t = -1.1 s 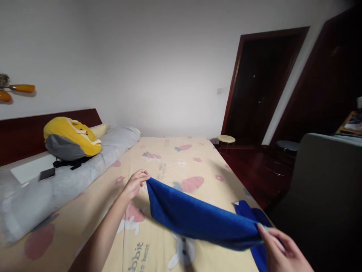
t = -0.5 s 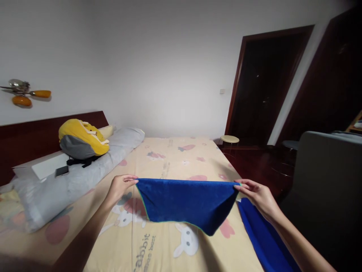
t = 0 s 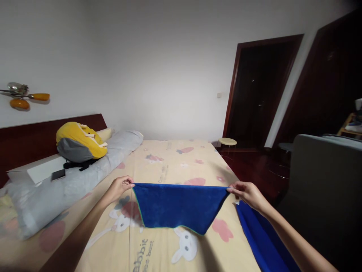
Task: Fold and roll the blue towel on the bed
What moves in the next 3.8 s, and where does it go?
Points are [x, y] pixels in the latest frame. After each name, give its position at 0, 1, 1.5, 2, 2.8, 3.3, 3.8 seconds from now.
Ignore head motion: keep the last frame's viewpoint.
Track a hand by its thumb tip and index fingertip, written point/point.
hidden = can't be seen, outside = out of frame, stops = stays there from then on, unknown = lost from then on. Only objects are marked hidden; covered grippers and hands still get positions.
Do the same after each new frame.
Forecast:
blue towel with green trim: [179, 206] [186, 198] [189, 240] stops
left hand: [136, 185]/[133, 185] [146, 208]/[148, 210] [142, 268]/[146, 270] outside/[172, 268] [156, 260]/[158, 242] [169, 254]/[169, 238] [162, 246]/[164, 233]
right hand: [227, 188]/[230, 191] [228, 214]/[229, 213] unknown

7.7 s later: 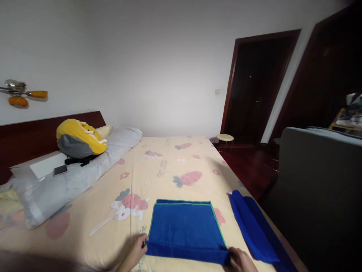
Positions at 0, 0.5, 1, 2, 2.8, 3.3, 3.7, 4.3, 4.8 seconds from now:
blue towel with green trim: [185, 231] [186, 232] [185, 230] [183, 224] [183, 230] [185, 230] [185, 230] [184, 230] [182, 236]
left hand: [142, 248]/[148, 244] [147, 264]/[159, 253] [142, 253]/[149, 252] [158, 247]/[166, 233] [144, 243]/[151, 238] [164, 251]/[174, 234] [166, 249]/[173, 234] [146, 244]/[156, 237] [147, 238]/[151, 230]
right hand: [232, 257]/[226, 253] [230, 269]/[219, 257] [227, 262]/[222, 258] [212, 251]/[205, 236] [225, 248]/[219, 244] [204, 252]/[196, 236] [207, 255]/[198, 236] [223, 250]/[212, 239] [223, 243]/[215, 233]

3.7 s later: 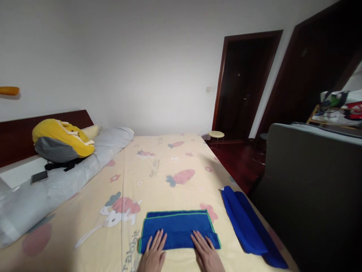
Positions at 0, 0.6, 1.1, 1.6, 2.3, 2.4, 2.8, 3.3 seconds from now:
blue towel with green trim: [179, 230] [178, 230] [176, 237] [178, 236] [177, 235] [177, 234] [175, 222] [176, 219]
left hand: [160, 252]/[167, 235] [139, 249]/[149, 240] [140, 243]/[143, 234] [170, 248]/[176, 228] [140, 249]/[148, 235] [141, 242]/[146, 232] [142, 223]/[144, 218] [168, 231]/[174, 214]
right hand: [200, 252]/[191, 235] [216, 246]/[206, 237] [216, 239]/[209, 230] [183, 249]/[176, 231] [216, 244]/[205, 230] [214, 238]/[206, 228] [210, 220]/[207, 212] [180, 229]/[176, 214]

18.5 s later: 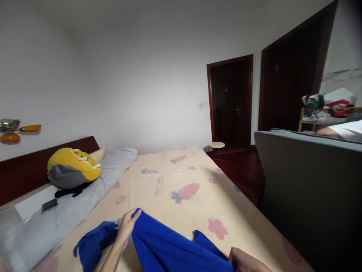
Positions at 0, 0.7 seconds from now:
plain royal blue towel: [173, 250] [190, 241]
left hand: [143, 209]/[144, 211] [121, 211]/[122, 208]

